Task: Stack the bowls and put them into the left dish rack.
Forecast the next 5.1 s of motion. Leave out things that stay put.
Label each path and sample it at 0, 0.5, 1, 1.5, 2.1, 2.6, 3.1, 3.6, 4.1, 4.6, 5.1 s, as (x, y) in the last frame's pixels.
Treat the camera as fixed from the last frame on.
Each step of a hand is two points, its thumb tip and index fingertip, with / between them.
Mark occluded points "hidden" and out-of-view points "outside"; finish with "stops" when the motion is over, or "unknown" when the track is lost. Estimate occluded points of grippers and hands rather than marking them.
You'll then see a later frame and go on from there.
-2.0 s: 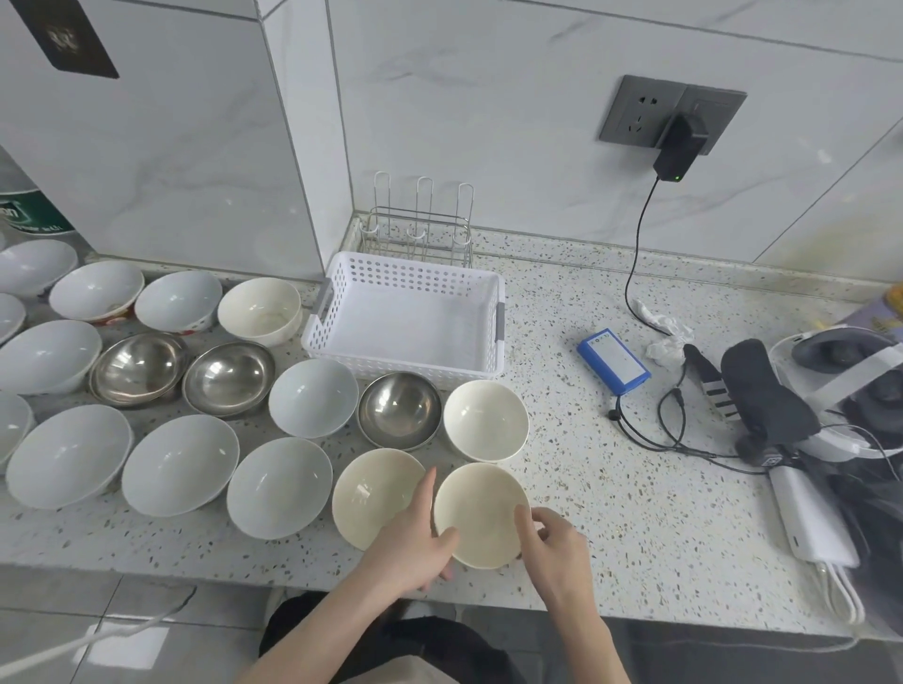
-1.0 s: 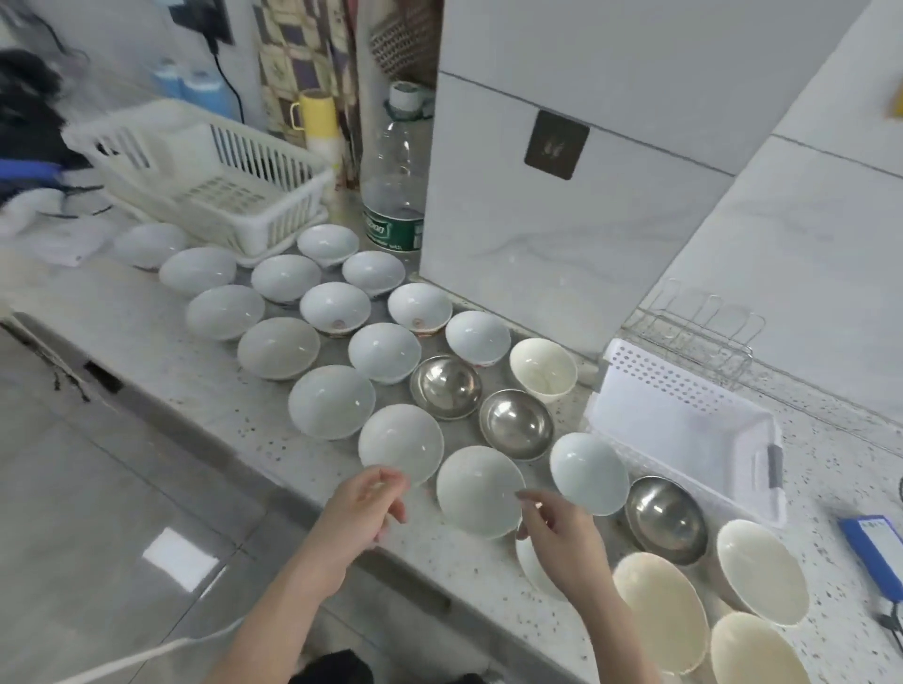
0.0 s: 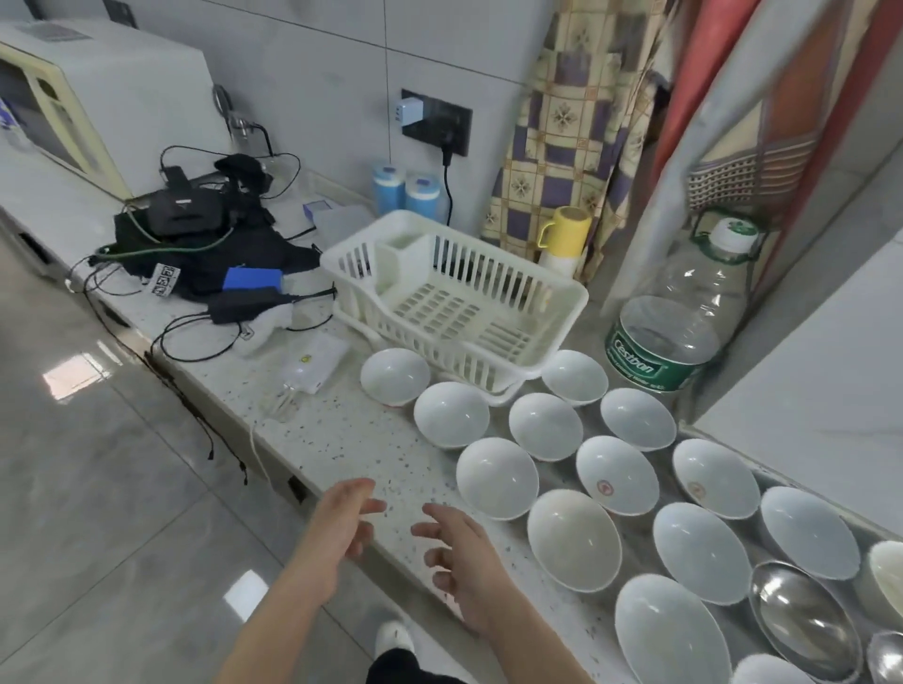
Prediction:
white ceramic bowl: (395, 377) (395, 377) (394, 376) (385, 374) (406, 328) (405, 230) (428, 230) (433, 242) (437, 251) (438, 266) (440, 274)
white ceramic bowl: (451, 415) (451, 415) (449, 411) (443, 399) (482, 296) (462, 269) (431, 278) (430, 287) (421, 291) stops
left hand: (370, 480)/(374, 484) (359, 402)/(360, 405) (373, 395)/(382, 393) (357, 384)/(366, 378) (366, 330)/(386, 327) (380, 237)/(390, 238) (401, 232)/(408, 241) (407, 242)/(416, 244) (410, 245)/(420, 248) (417, 257)/(424, 243) (419, 258)/(425, 246)
right hand: (428, 515)/(422, 517) (427, 435)/(421, 441) (421, 431)/(423, 436) (419, 429)/(423, 426) (477, 337)/(471, 340) (469, 287)/(488, 286) (449, 297)/(455, 286) (451, 289)/(450, 292) (455, 258)/(450, 256) (457, 284)/(447, 279) (458, 285)/(452, 284)

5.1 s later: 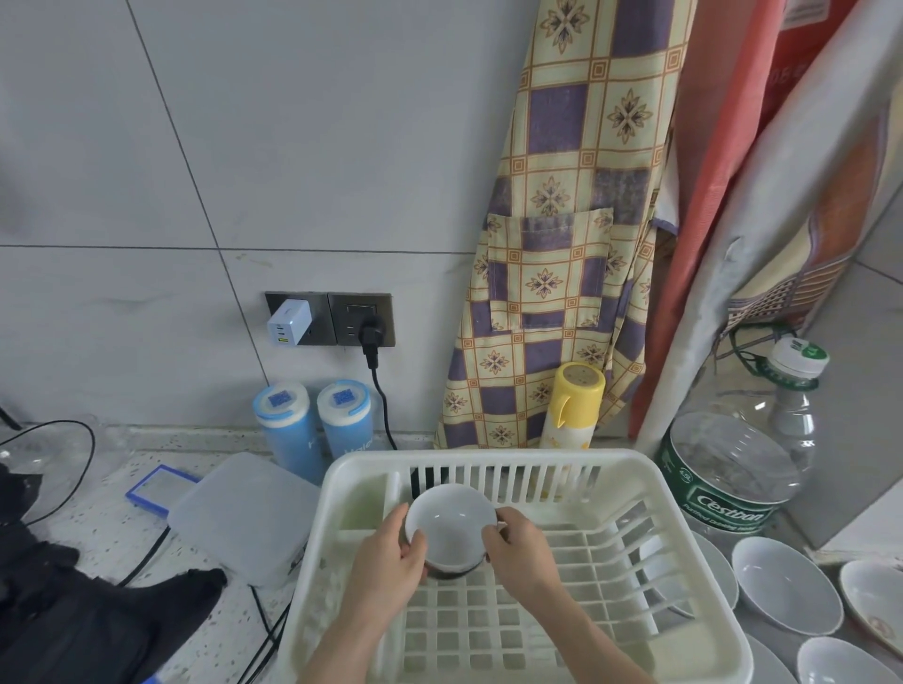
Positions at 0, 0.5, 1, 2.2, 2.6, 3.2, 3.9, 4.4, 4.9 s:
white ceramic bowl: (451, 526) (447, 531) (444, 530) (439, 549) stops
white ceramic bowl: outside outside outside outside outside outside (378, 559) (358, 544) (359, 547)
off-white ceramic bowl: outside outside outside outside outside outside (581, 556) (479, 547) (483, 568)
left hand: (418, 527)/(405, 494) (419, 547)/(415, 502) (413, 535)/(406, 495) outside outside outside (356, 569)/(361, 543) (344, 563)/(344, 538) (346, 563)/(347, 537)
right hand: (491, 533)/(483, 536) (486, 530)/(485, 513) (486, 524)/(493, 503) outside outside outside (594, 561)/(598, 520) (500, 552)/(512, 505) (504, 570)/(519, 519)

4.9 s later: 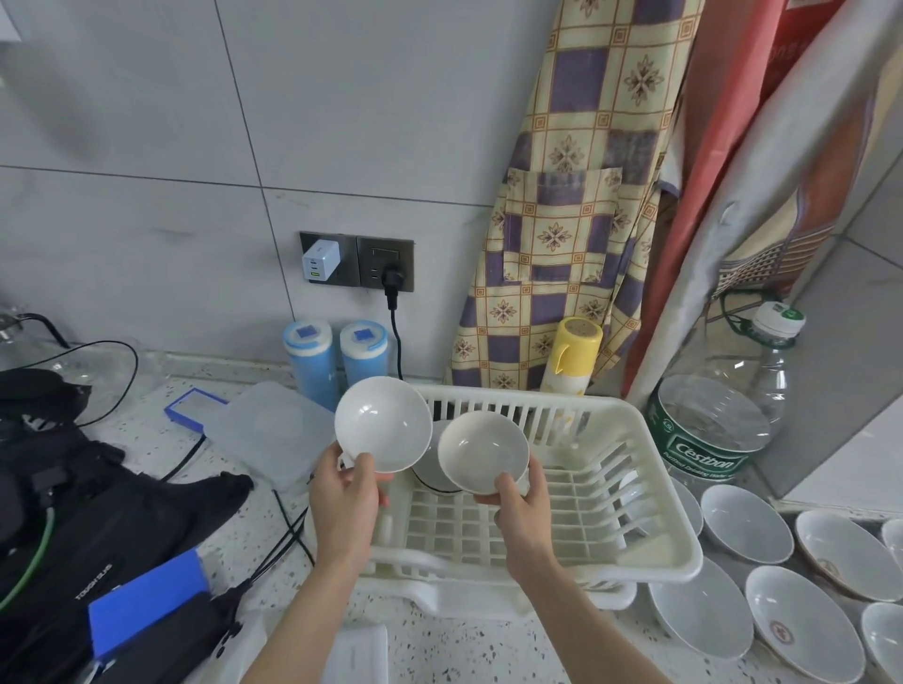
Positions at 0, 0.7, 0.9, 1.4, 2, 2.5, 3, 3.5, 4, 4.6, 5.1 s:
white ceramic bowl: (384, 423) (381, 426) (377, 427) (377, 428) (415, 436) (450, 443) (458, 442) (453, 447) (452, 443) (451, 443) (459, 447)
off-white ceramic bowl: (483, 451) (468, 444) (458, 447) (453, 450) (460, 460) stops
left hand: (365, 459)/(366, 439) (363, 462)/(359, 439) (361, 461)/(356, 438) (362, 460)/(359, 439) (383, 459)/(397, 453) (418, 459)/(431, 452) (429, 453)/(423, 433) (424, 463)/(425, 441) (419, 460)/(411, 489) (416, 459)/(424, 478) (407, 455)/(414, 476)
right hand: (498, 482)/(514, 444) (488, 467)/(491, 436) (484, 469)/(483, 438) (478, 465)/(487, 439) (493, 445)/(491, 438) (482, 456)/(469, 447) (490, 462)/(480, 455) (489, 458)/(472, 461) (489, 449)/(475, 467) (483, 457)/(470, 491) (497, 467)/(492, 466)

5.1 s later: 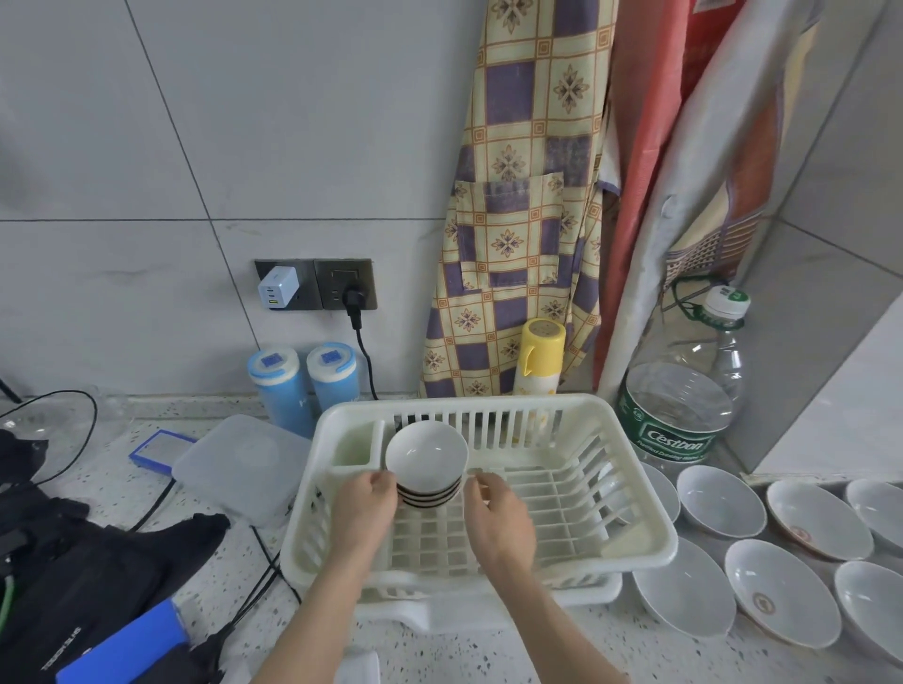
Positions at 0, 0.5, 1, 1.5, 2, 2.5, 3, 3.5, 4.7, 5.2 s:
white ceramic bowl: (686, 587) (686, 587) (686, 587) (684, 585) (684, 624) (633, 609) (439, 476) (425, 429) (456, 427) (503, 435)
white bowl with red emblem: (782, 592) (782, 592) (782, 592) (774, 591) (794, 603) (763, 474) (567, 471) (518, 463) (509, 473) (510, 488)
left hand: (384, 475)/(393, 496) (492, 526)/(505, 522) (672, 623)/(674, 646) (679, 626)/(682, 625) (660, 662)/(670, 660) (570, 627)/(579, 629) (401, 515)/(419, 508) (401, 471)/(415, 469) (432, 451)/(443, 453) (469, 449)/(481, 451)
right hand: (474, 477)/(471, 475) (619, 576)/(589, 580) (831, 640)/(800, 650) (820, 631)/(811, 640) (840, 668)/(822, 666) (800, 544)/(837, 580) (602, 492)/(586, 509) (551, 477)/(541, 480) (541, 477)/(530, 488) (540, 430)/(526, 438)

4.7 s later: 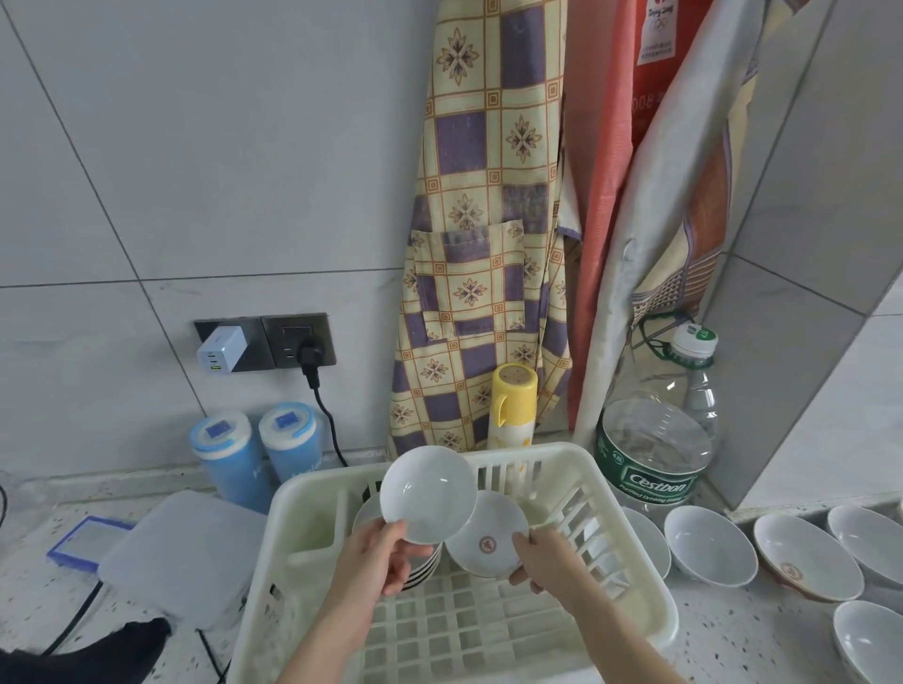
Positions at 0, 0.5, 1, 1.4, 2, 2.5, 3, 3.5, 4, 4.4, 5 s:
white ceramic bowl: (427, 494) (478, 501) (483, 501) (490, 509) (489, 522) (487, 528) stops
white bowl with red emblem: (488, 534) (490, 566) stops
left hand: (402, 524)/(415, 524) (443, 519)/(457, 519) (460, 518)/(441, 484) (469, 532)/(450, 494) (464, 547)/(448, 511) (468, 570)/(468, 545) (467, 573)/(464, 537) (469, 575)/(471, 540) (471, 581)/(472, 556) (451, 562)/(469, 573) outside
right hand: (523, 537)/(511, 550) (518, 491)/(504, 501) (522, 520)/(513, 486) (529, 518)/(522, 490) (528, 521)/(524, 496) (527, 521)/(523, 495) (524, 517)/(517, 491) (523, 515)/(516, 490) (520, 516)/(514, 489) (538, 497)/(548, 474) (759, 596)/(747, 575)

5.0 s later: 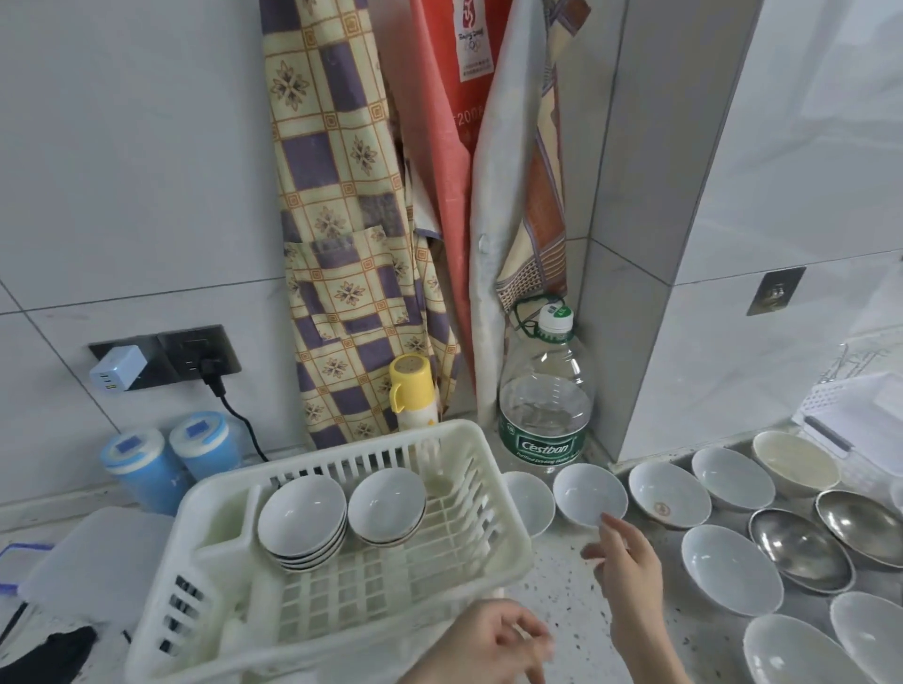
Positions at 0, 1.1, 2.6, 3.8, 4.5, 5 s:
white ceramic bowl: (528, 503) (555, 524) (288, 501) (333, 480) (366, 495) (382, 487)
white ceramic bowl: (590, 495) (615, 489) (411, 472) (394, 498) (388, 515) (383, 529)
left hand: (553, 640)/(544, 643) (547, 557)/(560, 563) (270, 548)/(289, 540) (310, 517)/(323, 510) (346, 514)/(354, 504) (349, 506)/(348, 486)
right hand: (601, 529)/(595, 513) (631, 523)/(621, 516) (433, 495)/(439, 457) (416, 500)/(409, 473) (408, 501)/(393, 478) (427, 496)/(421, 473)

